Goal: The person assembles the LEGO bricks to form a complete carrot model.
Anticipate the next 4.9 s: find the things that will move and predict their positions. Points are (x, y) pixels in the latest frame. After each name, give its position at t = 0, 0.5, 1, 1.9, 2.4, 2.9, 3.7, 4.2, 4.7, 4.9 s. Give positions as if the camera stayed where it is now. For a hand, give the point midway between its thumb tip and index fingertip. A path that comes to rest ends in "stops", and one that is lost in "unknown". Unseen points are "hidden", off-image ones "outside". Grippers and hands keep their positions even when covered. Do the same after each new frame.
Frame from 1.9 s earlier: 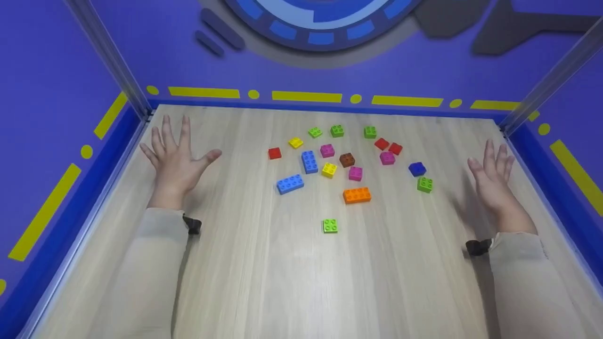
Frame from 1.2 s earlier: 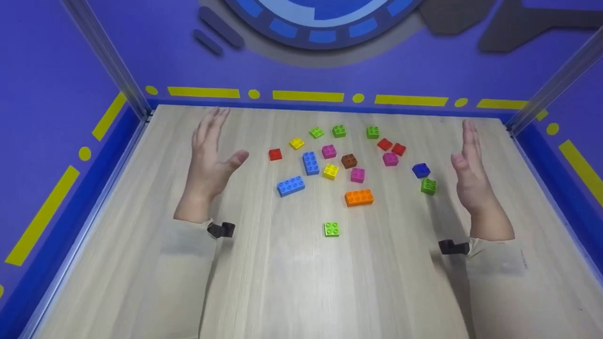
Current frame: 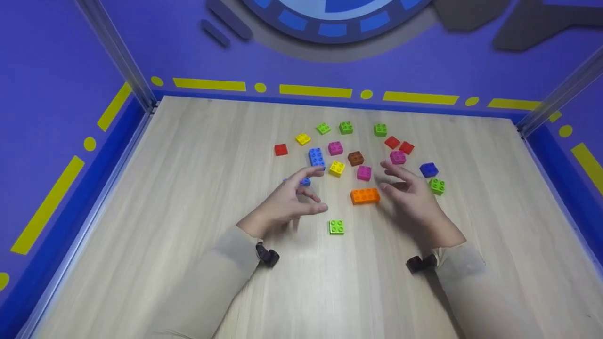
long orange brick: (365, 196) (365, 196) (365, 196) (354, 200) (341, 218) (340, 220) (339, 221) (340, 214) (343, 207) (343, 206)
left hand: (329, 190) (337, 216) (337, 228) (337, 221) (338, 221) (338, 225) (341, 225) (336, 211) (306, 186) (302, 182)
right hand: (385, 175) (376, 190) (375, 198) (363, 205) (348, 223) (346, 226) (344, 227) (344, 220) (349, 211) (350, 209)

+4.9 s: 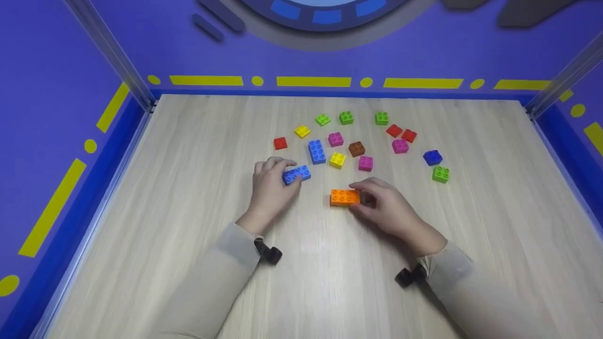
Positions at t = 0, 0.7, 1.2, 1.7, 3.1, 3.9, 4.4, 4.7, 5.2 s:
long light blue brick: (297, 175) (306, 178) (327, 191) (330, 194) stops
left hand: (302, 175) (309, 181) (330, 195) (334, 198) stops
right hand: (352, 200) (351, 201) (350, 201) (350, 202) (353, 183) (324, 157) (318, 159) (319, 156) (333, 158)

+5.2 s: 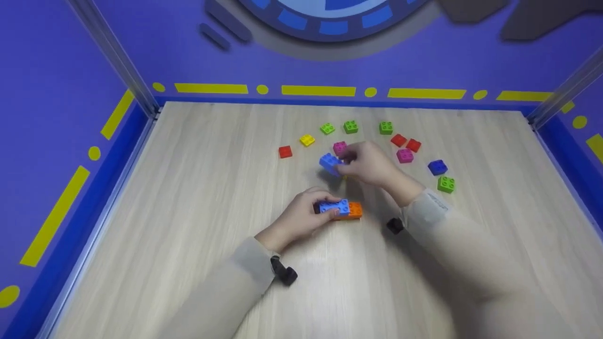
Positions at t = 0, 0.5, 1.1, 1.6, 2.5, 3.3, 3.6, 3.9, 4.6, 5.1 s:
long light blue brick: (332, 165) (357, 185) (364, 205) stops
yellow square brick: (342, 170) (342, 170) (342, 170) (342, 170) (342, 170) (342, 170) (343, 169) (344, 171) (322, 161) (313, 165)
left hand: (343, 209) (344, 209) (344, 209) (344, 208) (344, 208) (344, 172) (345, 170) (344, 172) (322, 163) (313, 169)
right hand: (339, 167) (362, 189) (369, 208) (361, 209) stops

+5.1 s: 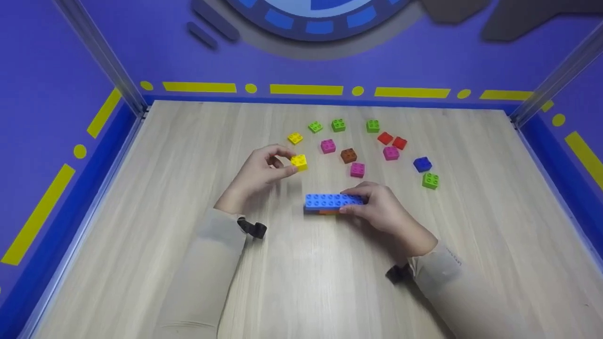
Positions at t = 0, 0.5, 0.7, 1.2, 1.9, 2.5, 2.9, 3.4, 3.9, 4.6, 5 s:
yellow square brick: (299, 162) (311, 191) stops
green square brick: (431, 180) (431, 180) (431, 180) (431, 180) (431, 180) (431, 180) (431, 180) (430, 180) (416, 177) (375, 192) (362, 196)
left hand: (300, 166) (315, 192) (316, 200) stops
right hand: (343, 205) (343, 205) (343, 205) (343, 205) (342, 204) (426, 164) (436, 176) (431, 184) (417, 182) (377, 195) (364, 200)

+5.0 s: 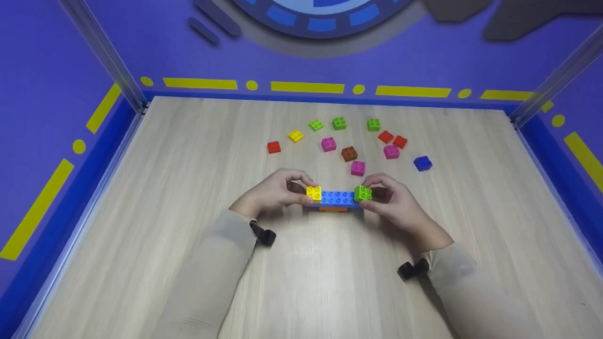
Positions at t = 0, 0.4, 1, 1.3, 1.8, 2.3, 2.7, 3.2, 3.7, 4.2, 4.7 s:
pink square brick: (329, 144) (329, 144) (329, 144) (329, 144) (329, 144) (329, 144) (329, 144) (328, 143) (336, 140) (331, 170) (329, 191)
left hand: (318, 199) (318, 199) (318, 198) (318, 198) (324, 180) (330, 144) (333, 147) (333, 146) (342, 145) (336, 175) (333, 196)

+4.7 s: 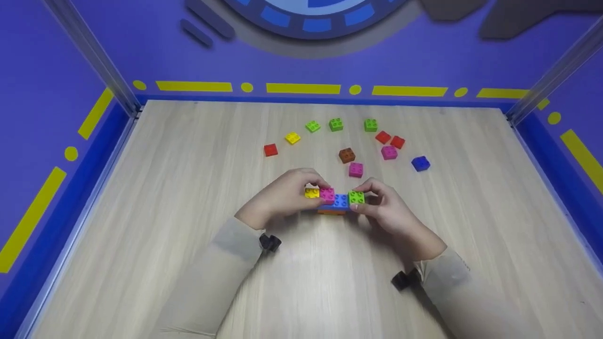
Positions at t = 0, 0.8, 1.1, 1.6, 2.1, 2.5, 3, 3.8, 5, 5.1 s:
right hand: (355, 202) (355, 202) (356, 202) (355, 200) (426, 163) (427, 168) (426, 170) (426, 164) (415, 165) (410, 166)

